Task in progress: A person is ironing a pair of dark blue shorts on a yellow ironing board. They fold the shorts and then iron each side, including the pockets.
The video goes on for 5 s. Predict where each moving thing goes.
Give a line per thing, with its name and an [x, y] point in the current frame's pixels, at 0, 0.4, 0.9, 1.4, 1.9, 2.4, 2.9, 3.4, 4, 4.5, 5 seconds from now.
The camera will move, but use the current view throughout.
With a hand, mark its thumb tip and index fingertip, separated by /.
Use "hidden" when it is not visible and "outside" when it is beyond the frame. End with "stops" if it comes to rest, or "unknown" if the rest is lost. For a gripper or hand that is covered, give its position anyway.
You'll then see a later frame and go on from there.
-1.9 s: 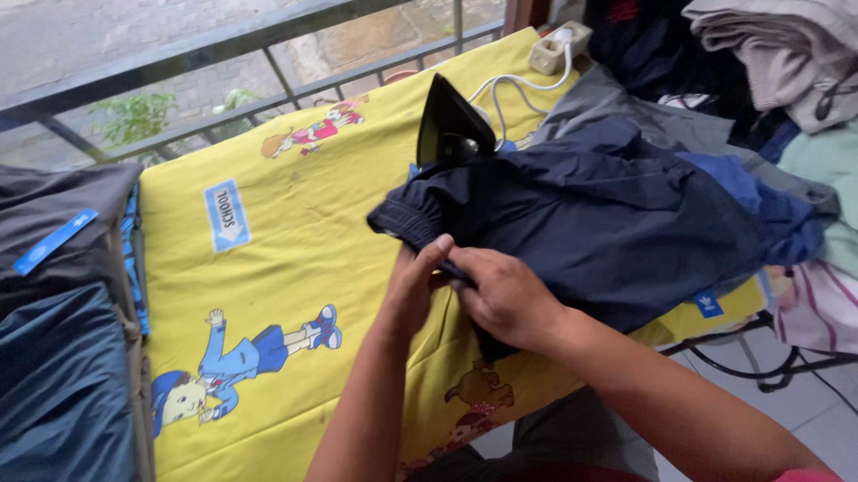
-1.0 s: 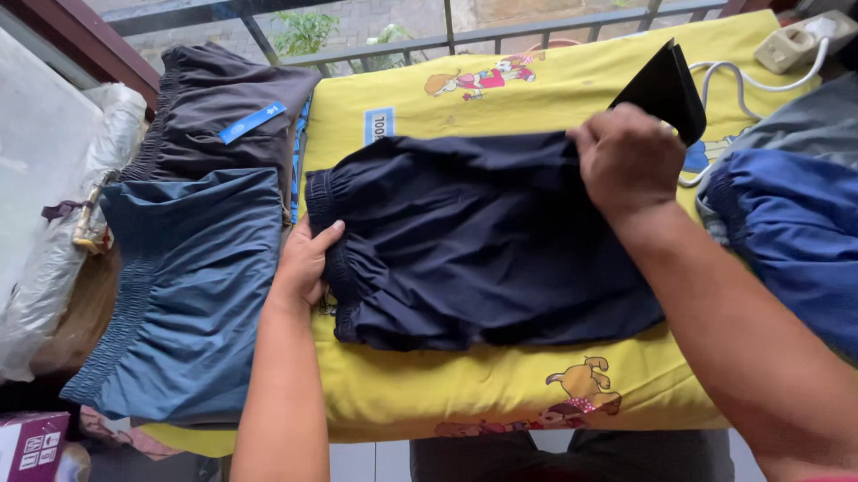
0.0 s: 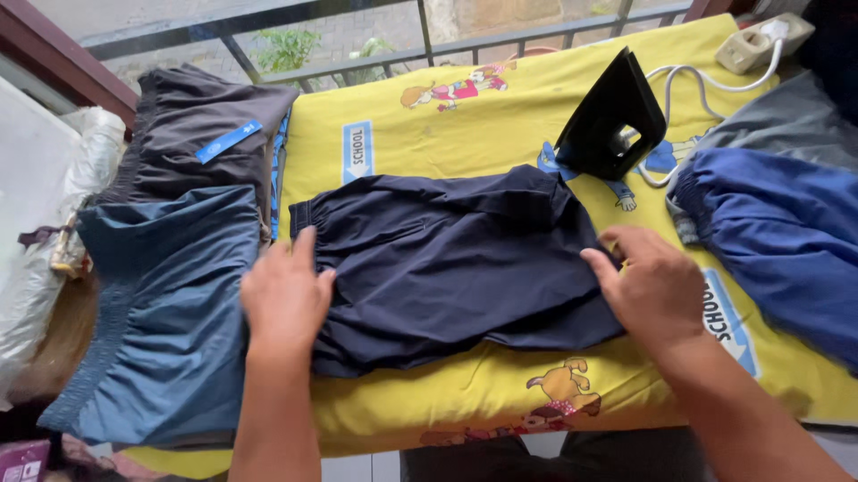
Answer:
dark navy shorts: [456, 268] [462, 269] [463, 262] [468, 255] [459, 250] [467, 254] [465, 258] [462, 253] [474, 258] [461, 257] [459, 256]
left hand: [331, 275]/[310, 229] [500, 199]/[498, 193] [485, 152]/[474, 127] [342, 214]/[320, 222] [381, 192]/[344, 163] [438, 226]/[396, 188] [447, 210]/[429, 173] [434, 208]/[385, 176] stops
right hand: [586, 254]/[602, 235] [580, 273]/[592, 267] [609, 309]/[624, 320] [532, 214]/[549, 205] [542, 200]/[574, 126] [510, 216]/[537, 172] [467, 210]/[467, 188] [490, 164]/[512, 134] [533, 166]/[537, 153] [451, 193]/[447, 165] [492, 190]/[517, 147]

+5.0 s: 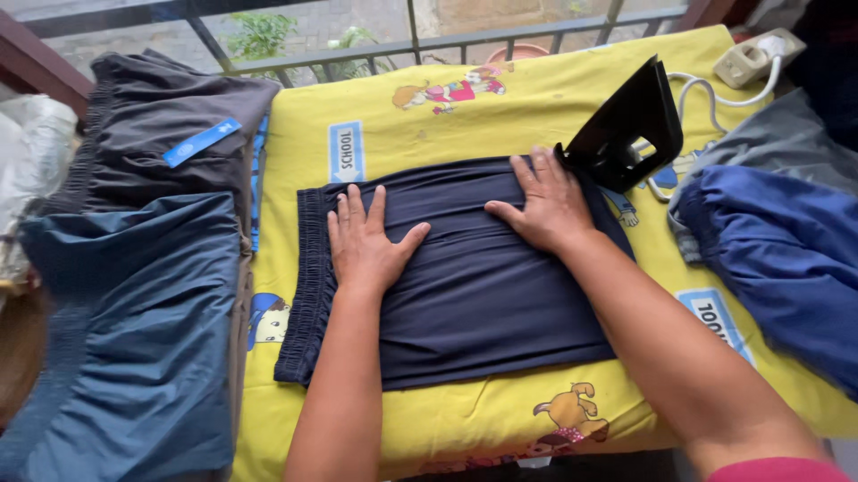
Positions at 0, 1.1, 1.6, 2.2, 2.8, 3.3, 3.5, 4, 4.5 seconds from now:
dark navy shorts: [456, 274] [465, 271] [459, 268] [466, 271] [474, 266] [461, 275] [467, 275] [471, 270] [456, 272]
black clothes iron with white cord: [630, 130] [630, 130] [630, 130] [630, 130] [636, 111] [558, 273] [574, 218] [603, 270] [544, 320]
left hand: [427, 227]/[379, 191] [422, 306]/[362, 256] [426, 224]/[377, 186] [428, 224]/[377, 186] [523, 309]/[480, 234] [524, 321]/[473, 236] [523, 323]/[472, 237] [522, 317]/[472, 235] [472, 339]/[412, 268]
right hand: [491, 205]/[515, 161] [542, 288]/[576, 232] [499, 207]/[523, 163] [536, 215]/[546, 175] [642, 116]/[662, 125] [529, 237]/[570, 226] [552, 175]/[594, 165] [583, 215]/[624, 208] [529, 302]/[567, 284]

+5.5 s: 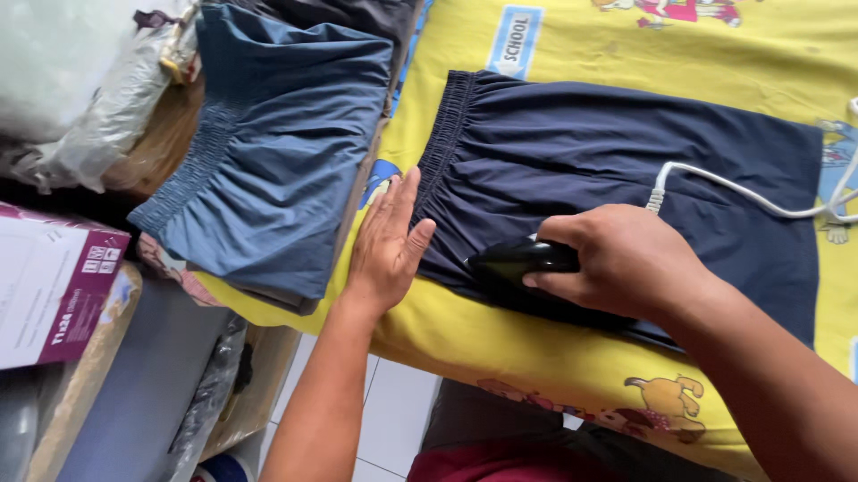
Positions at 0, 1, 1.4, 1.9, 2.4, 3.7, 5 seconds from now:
dark navy shorts: [617, 201] [637, 227] [638, 218] [631, 226] [593, 221] [604, 229] [627, 219]
black clothes iron with white cord: [550, 272] [470, 239] [479, 177] [508, 118] [593, 130] [777, 185] [792, 304]
left hand: [429, 224]/[416, 172] [436, 238]/[400, 173] [467, 252]/[424, 179] [468, 252]/[436, 183] [533, 127]/[530, 68] [588, 158]/[543, 100] [725, 351]/[719, 341]
right hand: [533, 283]/[557, 257] [449, 240]/[463, 217] [443, 171]/[468, 161] [475, 86]/[508, 75] [563, 93]/[596, 87] [766, 120]/[812, 124] [779, 248]/[826, 251]

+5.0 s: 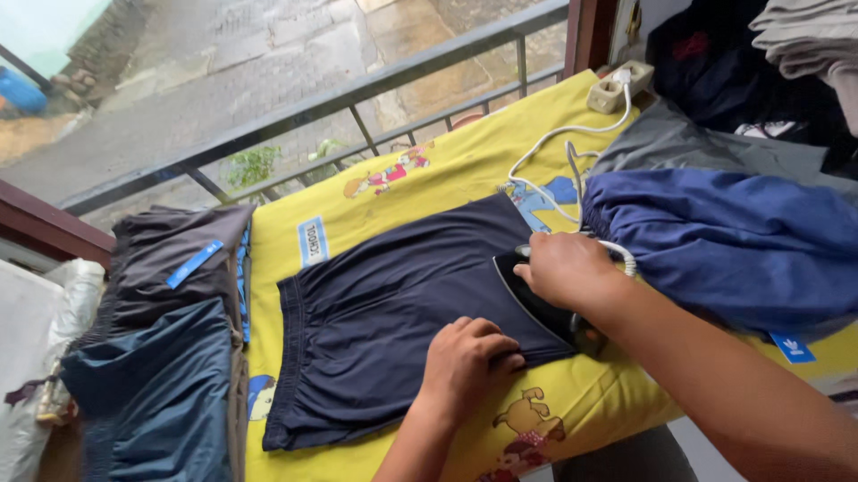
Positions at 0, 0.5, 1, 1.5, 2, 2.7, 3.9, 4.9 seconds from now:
black clothes iron with white cord: [552, 295] [577, 246] [567, 243] [500, 326] [515, 332] [515, 332] [509, 297] [400, 385]
left hand: [524, 355]/[517, 351] [516, 344]/[516, 345] [330, 290]/[313, 276] [446, 350]/[415, 308] [456, 357]/[417, 309] [456, 358]/[418, 310] [415, 378]/[378, 332] [314, 355]/[313, 342]
right hand: [517, 268]/[545, 252] [551, 208]/[584, 202] [542, 214]/[578, 219] [470, 310]/[499, 294] [486, 228]/[512, 239] [496, 219]/[506, 210] [487, 302]/[475, 279] [383, 393]/[370, 370]

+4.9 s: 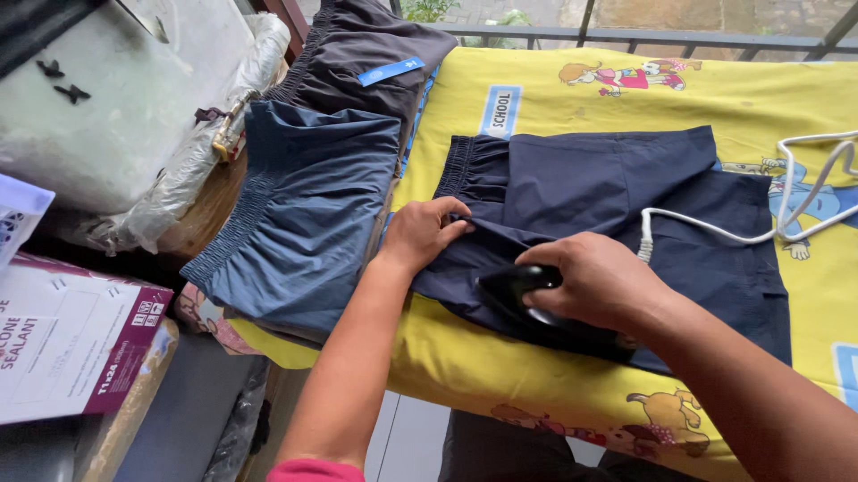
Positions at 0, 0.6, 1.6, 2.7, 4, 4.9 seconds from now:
dark navy shorts: [597, 234] [590, 244] [573, 240] [582, 250] [608, 248] [578, 251]
black clothes iron with white cord: [552, 305] [512, 307] [675, 298] [753, 222] [687, 217] [584, 167]
left hand: [462, 225]/[467, 213] [397, 279]/[408, 213] [644, 351]/[628, 276] [531, 173]/[514, 145] [615, 357]/[622, 309] [561, 244]/[545, 225]
right hand: [531, 302]/[525, 273] [481, 304]/[479, 282] [655, 274]/[686, 265] [722, 190]/[733, 172] [654, 198]/[652, 177] [554, 159]/[566, 145]

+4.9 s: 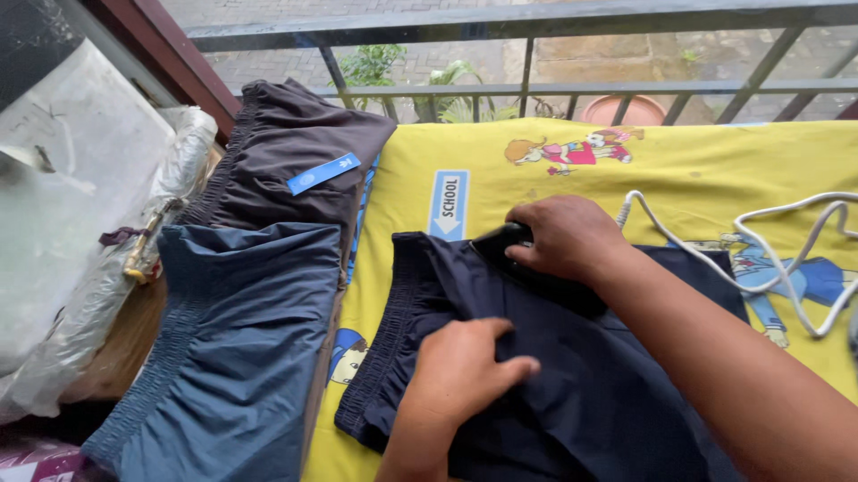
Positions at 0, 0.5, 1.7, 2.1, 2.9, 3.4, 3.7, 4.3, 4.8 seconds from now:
dark navy shorts: [550, 361] [546, 367] [565, 373] [553, 370] [560, 368] [555, 361] [548, 361] [569, 354] [571, 298]
black clothes iron with white cord: [543, 265] [522, 267] [805, 240] [841, 206] outside stops
left hand: [530, 360]/[510, 329] [485, 319]/[445, 262] [457, 301]/[429, 253] [455, 298]/[444, 248] [471, 290]/[433, 241] [532, 351]/[509, 278] [542, 362]/[500, 274] [433, 262]/[437, 212] [420, 198]/[436, 198]
right hand: [510, 252]/[521, 232] [491, 259]/[496, 238] [786, 188]/outside outside [715, 280]/[710, 260] [518, 359]/[557, 294] [638, 341]/[687, 300] [653, 273]/[657, 241] [693, 212]/[683, 210]

